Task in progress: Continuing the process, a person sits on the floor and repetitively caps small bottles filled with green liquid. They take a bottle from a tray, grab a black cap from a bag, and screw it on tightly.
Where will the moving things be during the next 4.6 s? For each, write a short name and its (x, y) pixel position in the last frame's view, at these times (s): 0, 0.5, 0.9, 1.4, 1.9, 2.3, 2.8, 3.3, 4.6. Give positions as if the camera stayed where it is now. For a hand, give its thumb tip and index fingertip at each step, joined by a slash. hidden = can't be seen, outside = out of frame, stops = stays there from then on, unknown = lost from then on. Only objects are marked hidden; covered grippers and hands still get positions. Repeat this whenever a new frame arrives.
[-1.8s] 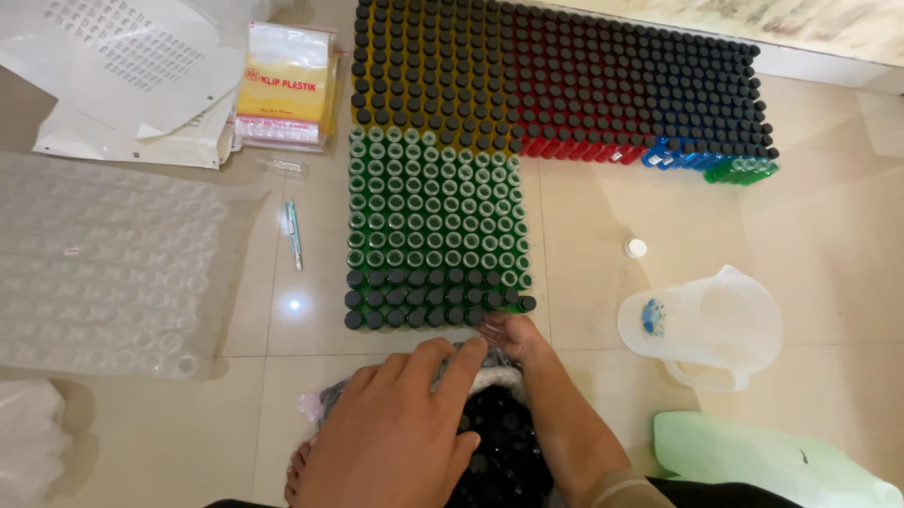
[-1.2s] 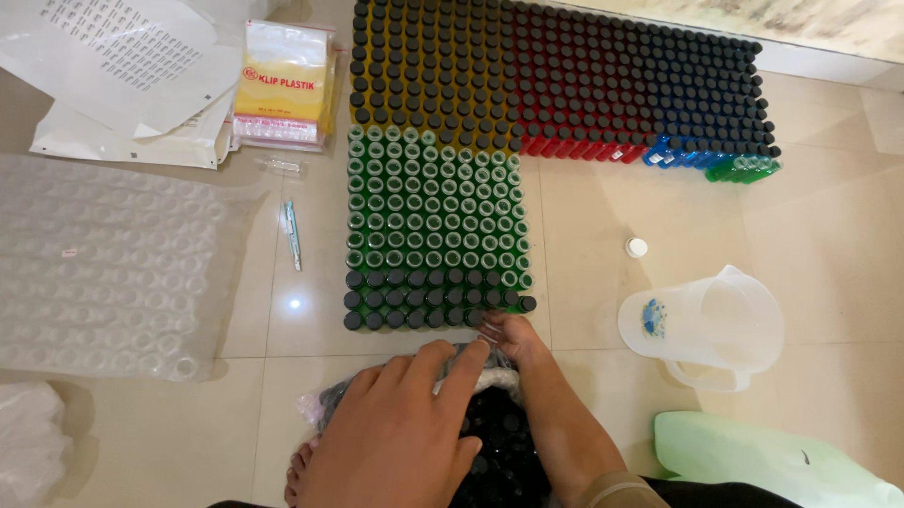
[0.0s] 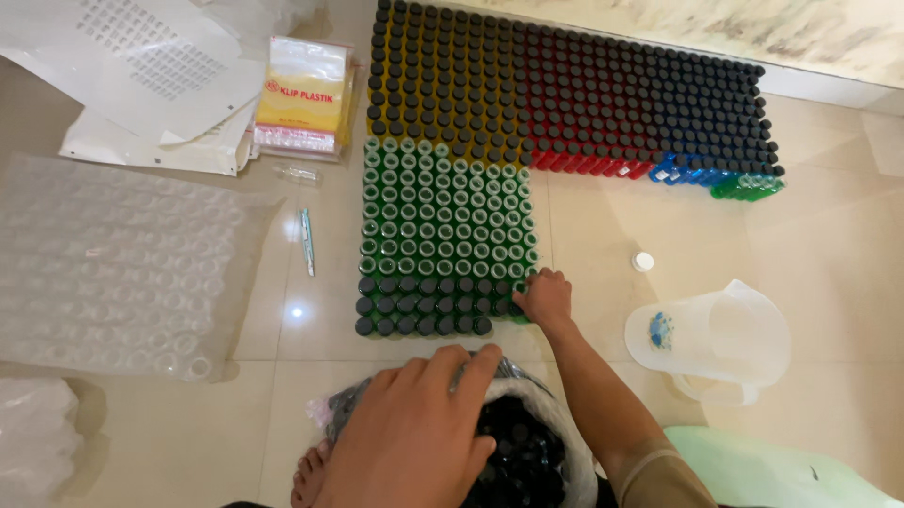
small bottle of green liquid: (518, 289) (553, 260) (587, 341) (558, 378) (522, 365) (521, 374) (526, 373) (525, 371) (542, 384)
black bottle cap: hidden hidden hidden hidden hidden hidden hidden (543, 370) (584, 430)
left hand: (491, 452)/(493, 356) (529, 378)/(520, 318) (607, 426)/(578, 318) (601, 438)/(588, 369) (556, 414)/(577, 384) (553, 427)/(569, 416) (553, 426)/(567, 416) (544, 423)/(570, 396) (576, 438)/(607, 364)
right hand: (516, 298)/(531, 291) (557, 273)/(574, 256) (617, 388)/(624, 342) (611, 447)/(591, 381) (506, 438)/(500, 417) (493, 432)/(480, 415) (495, 424)/(490, 419) (526, 404)/(510, 366) (605, 469)/(559, 419)

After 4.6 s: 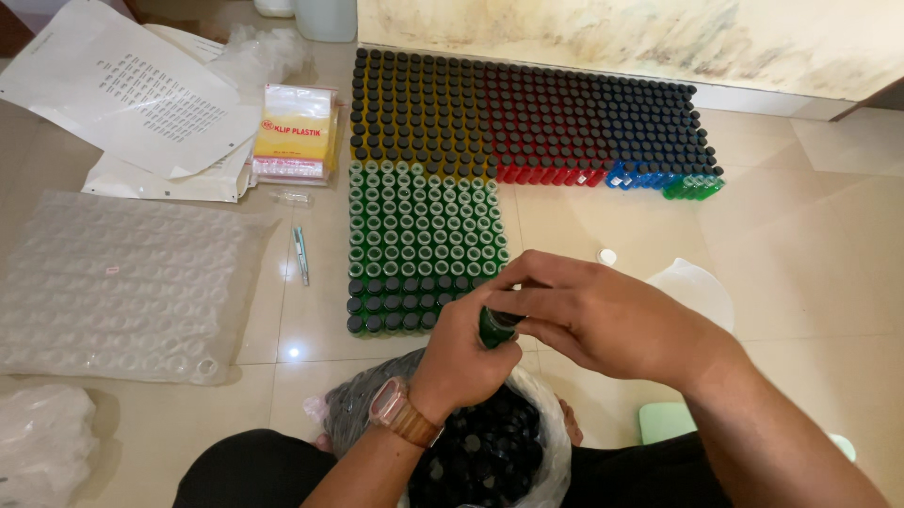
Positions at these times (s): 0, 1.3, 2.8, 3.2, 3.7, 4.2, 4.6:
small bottle of green liquid: (496, 325) (498, 378) (485, 278) (495, 294) (483, 326) (477, 324) hidden
black bottle cap: (503, 312) hidden (489, 261) (505, 283) (489, 325) (480, 321) hidden
left hand: (515, 346)/(534, 289) (524, 422)/(505, 436) (507, 303)/(488, 267) (474, 310)/(456, 246) (472, 301)/(459, 256) (472, 304)/(461, 262) (503, 273)/(499, 267)
right hand: (518, 336)/(486, 309) (485, 357)/(526, 348) (468, 282)/(485, 262) (500, 306)/(497, 288) (487, 342)/(485, 325) (475, 337)/(478, 318) (498, 327)/(500, 321)

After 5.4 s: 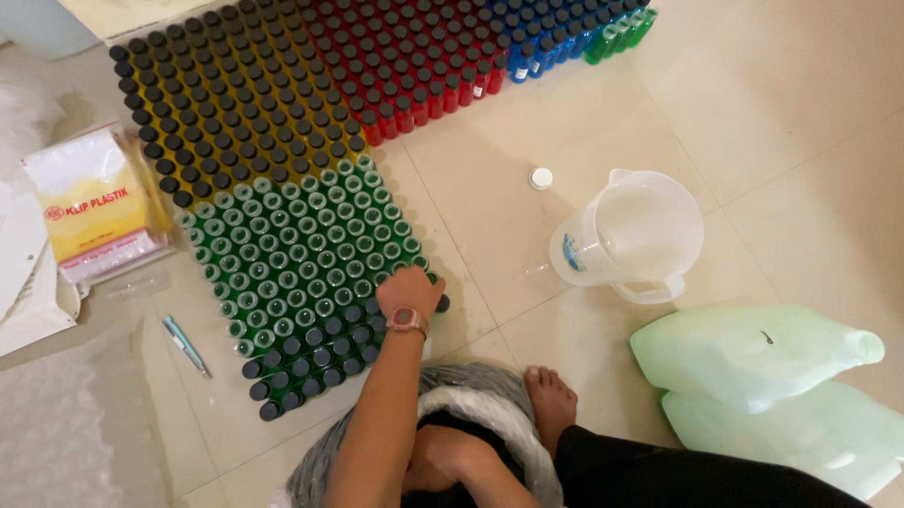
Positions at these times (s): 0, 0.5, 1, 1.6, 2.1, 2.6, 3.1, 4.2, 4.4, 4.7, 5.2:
small bottle of green liquid: (429, 279) (431, 276) (378, 307) outside outside outside outside outside outside outside outside
left hand: (447, 285)/(426, 308) (439, 285)/(422, 303) (401, 311)/(373, 282) outside outside outside outside outside outside outside outside
right hand: (533, 400)/(532, 376) (536, 397)/(534, 376) (436, 472)/(432, 453) (419, 464)/(417, 437) (428, 481)/(415, 452) outside outside outside outside outside outside

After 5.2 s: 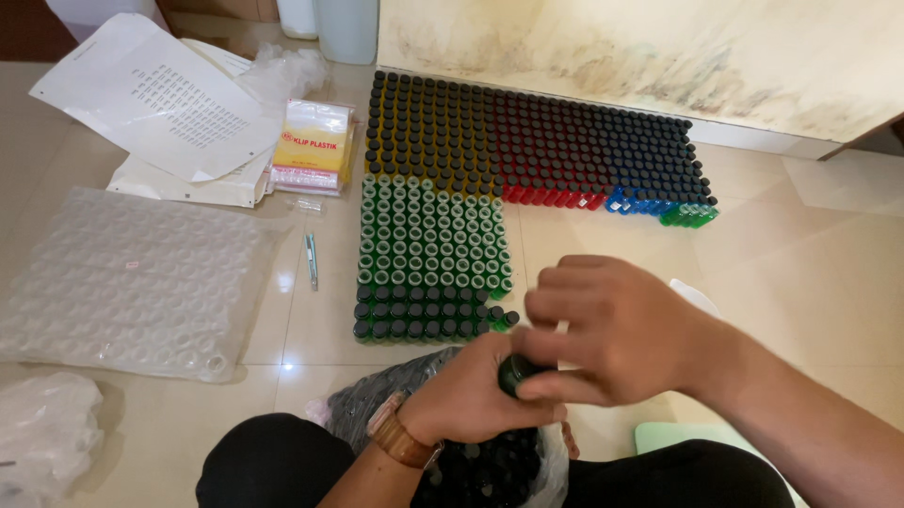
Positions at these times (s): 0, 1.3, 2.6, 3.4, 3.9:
small bottle of green liquid: (516, 375) hidden (507, 332) (495, 333) (495, 334)
black bottle cap: (528, 364) hidden (515, 330) (496, 330) (498, 331)
left hand: (567, 418)/(546, 407) (501, 316)/(492, 298) (492, 332)/(484, 306) (487, 283)/(483, 280) (495, 288)/(493, 276)
right hand: (523, 404)/(527, 350) (474, 281)/(505, 304) (514, 346)/(512, 332) (495, 346)/(497, 330) (523, 335)/(525, 332)

